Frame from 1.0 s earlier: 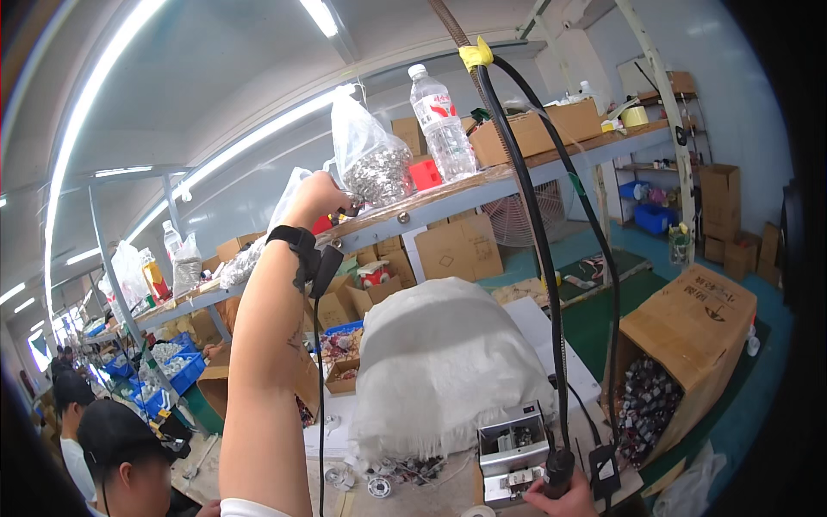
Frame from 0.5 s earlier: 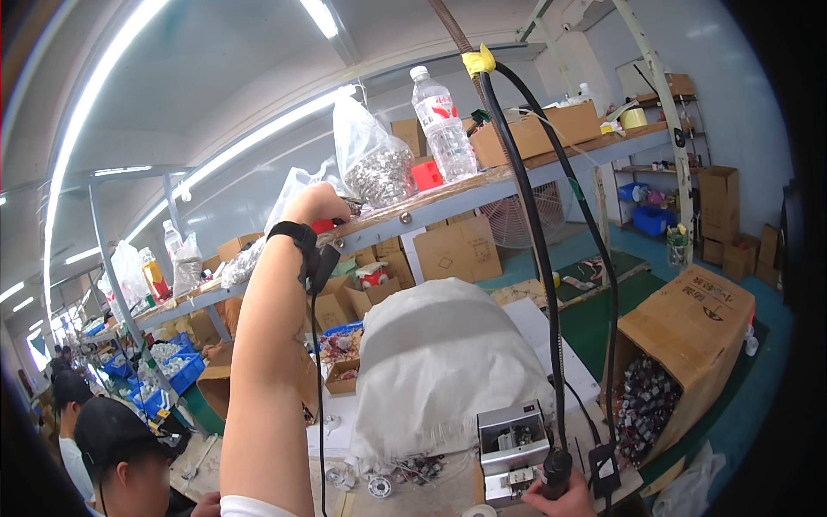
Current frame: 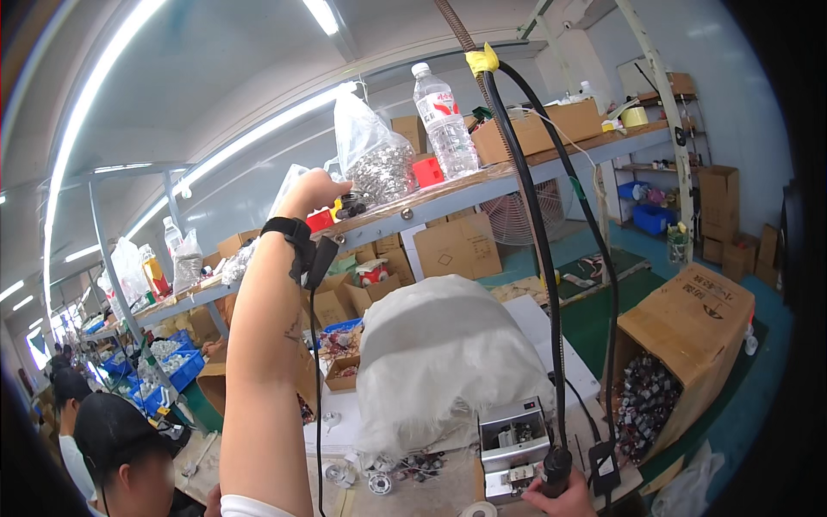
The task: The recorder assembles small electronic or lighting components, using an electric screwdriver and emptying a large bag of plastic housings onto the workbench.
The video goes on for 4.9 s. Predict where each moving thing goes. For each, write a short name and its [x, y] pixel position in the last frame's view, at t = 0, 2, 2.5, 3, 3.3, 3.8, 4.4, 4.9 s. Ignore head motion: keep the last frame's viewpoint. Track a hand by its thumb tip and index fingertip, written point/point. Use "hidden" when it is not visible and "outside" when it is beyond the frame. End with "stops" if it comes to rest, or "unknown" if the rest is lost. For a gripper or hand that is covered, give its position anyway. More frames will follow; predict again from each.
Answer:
black electric screwdriver: [556, 472] [556, 479] [568, 445] [526, 441] stops
small motor assembly with red wires: [349, 204] [334, 176] [374, 253] [461, 507] outside outside outside outside
left hand: [359, 187]/[335, 200] [331, 164]/[339, 161] [357, 245]/[383, 232] [447, 499]/[465, 486] outside/[464, 506] outside/[470, 510] [442, 512]/[460, 504] [454, 515]/[465, 503]
right hand: [528, 494]/[537, 486] [525, 503]/[540, 479] [533, 470]/[560, 431] [508, 511]/[514, 504] outside/[482, 516] outside/[484, 514] outside outside

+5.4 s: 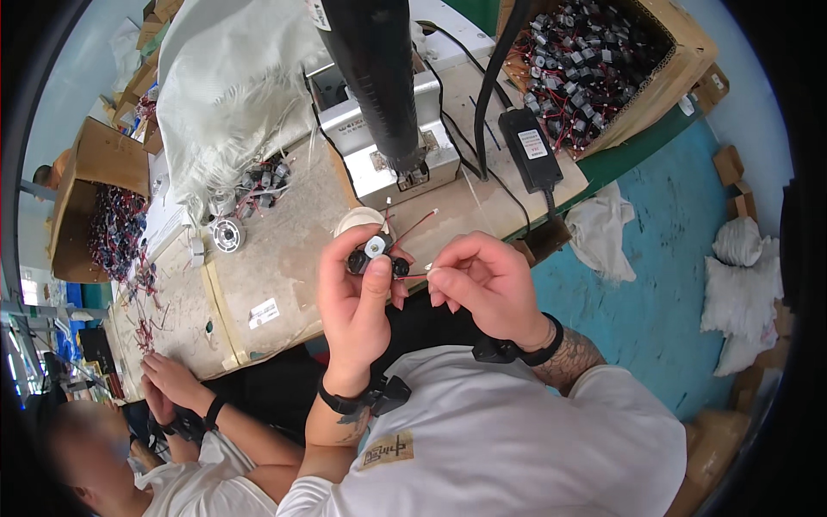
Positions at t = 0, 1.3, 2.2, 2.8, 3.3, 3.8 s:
black electric screwdriver: [375, 71] [375, 71] [375, 71] [444, 102] [502, 101] [528, 136]
small motor assembly with red wires: [379, 256] [561, 241] hidden hidden hidden hidden
left hand: [385, 262]/[371, 229] [382, 299]/[377, 290] [403, 351]/[397, 333] [392, 321]/[387, 297] [382, 307]/[380, 283] [310, 246]/[308, 230]
right hand: [437, 285]/[434, 263] [577, 229]/[564, 233] [437, 197]/[454, 86] [420, 153]/[405, 96] [587, 56]/[448, 104] [601, 133]/[465, 129]

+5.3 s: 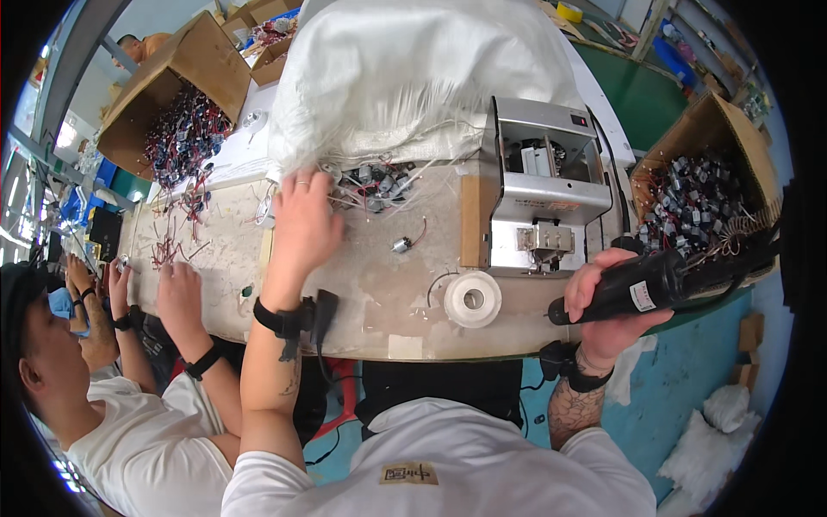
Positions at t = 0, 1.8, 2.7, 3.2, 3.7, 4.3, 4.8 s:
black electric screwdriver: [627, 288] [627, 282] [718, 266] [660, 218] [663, 207] stops
white woven sack of plastic housings: [413, 80] [433, 42] [424, 45] [394, 44] [356, 50] [370, 55] [401, 54]
left hand: [334, 215]/[334, 186] [254, 221]/[262, 201] [369, 153]/[347, 103] [372, 179]/[357, 182] [380, 182]/[365, 198] [384, 297]/[382, 284] [276, 247]/[275, 210]
right hand: [676, 324]/[595, 252] [663, 307]/[575, 251] [720, 296]/[668, 208] [663, 174]/[602, 142] [477, 147]/[445, 99] [499, 128]/[488, 125] [512, 102]/[502, 54]

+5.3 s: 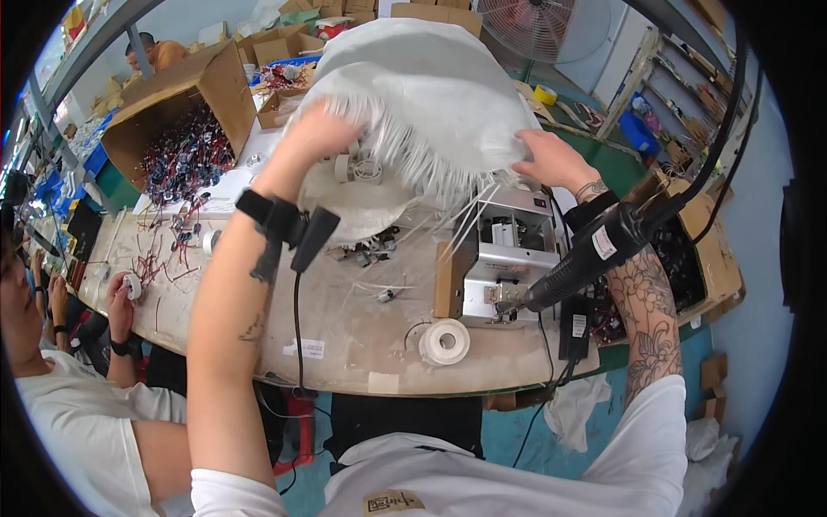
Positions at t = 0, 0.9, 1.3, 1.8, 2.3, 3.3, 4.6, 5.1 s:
white woven sack of plastic housings: [407, 116] [429, 109] [424, 116] [418, 117] [420, 44] [468, 1] [472, 188] [460, 162]
left hand: [363, 118]/[356, 102] [368, 66]/[332, 58] [375, 226]/[374, 187] [316, 194]/[331, 179] outside outside [353, 150]/[425, 21] outside
right hand: [516, 168]/[519, 130] [531, 58]/[528, 57] [539, 53]/[537, 55] [544, 117]/[543, 110] [601, 1]/[595, 7] outside [635, 23]/[623, 21] [626, 56]/[606, 39]

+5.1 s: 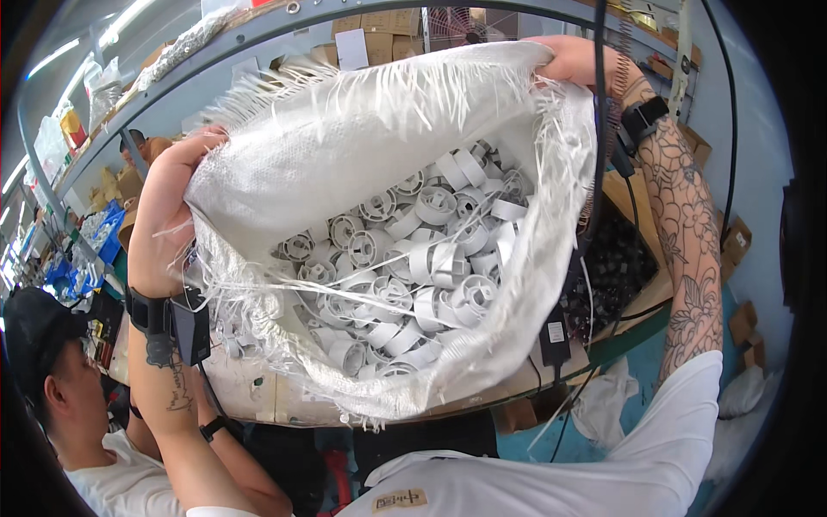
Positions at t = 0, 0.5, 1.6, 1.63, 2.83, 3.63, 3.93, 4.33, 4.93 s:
white woven sack of plastic housings: [394, 239] [413, 253] [373, 258] [376, 258] [394, 233] [397, 246] [414, 236] [389, 183] [359, 175]
left hand: [217, 140]/[227, 133] [241, 181]/[255, 175] [221, 132]/[250, 126] [217, 127]/[245, 120] [299, 68]/[317, 83] [282, 45]/[294, 61] [274, 36]/[282, 49] [296, 78]/[283, 84] [384, 256]/[390, 194]
right hand: [536, 83]/[518, 71] [521, 67]/[514, 78] [450, 121]/[434, 98] [443, 130]/[430, 105] [401, 62]/[413, 63] [568, 251]/[506, 202] [535, 120]/[520, 101] [498, 19]/outside outside

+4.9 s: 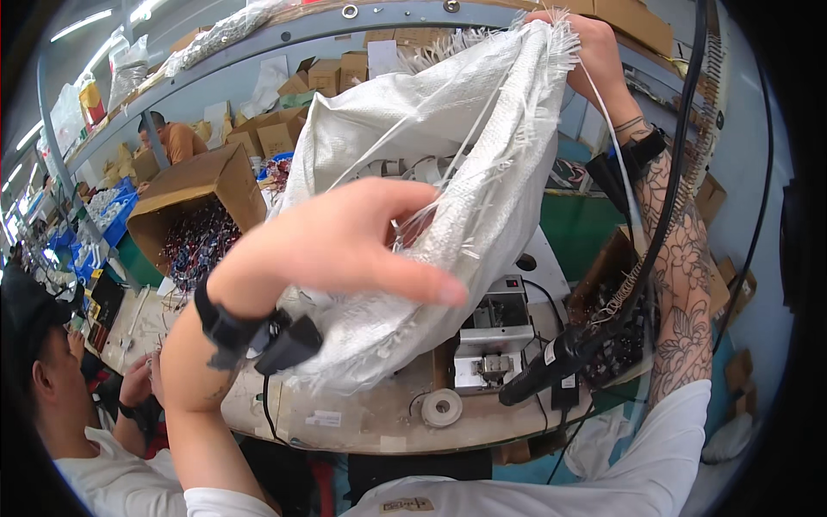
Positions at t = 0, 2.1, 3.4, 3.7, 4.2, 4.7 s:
white woven sack of plastic housings: [420, 207] [502, 136] [459, 175] [451, 187] [483, 201] [429, 193]
left hand: [459, 293]/[450, 230] outside [474, 179]/[446, 74] [399, 210]/[390, 160] [410, 337]/[422, 342] [357, 335]/[401, 280]
right hand: [536, 39]/[526, 18] [696, 109]/[681, 69] [566, 94]/[571, 89] [599, 134]/[590, 112] [604, 139]/[603, 49] [547, 129]/[550, 43]

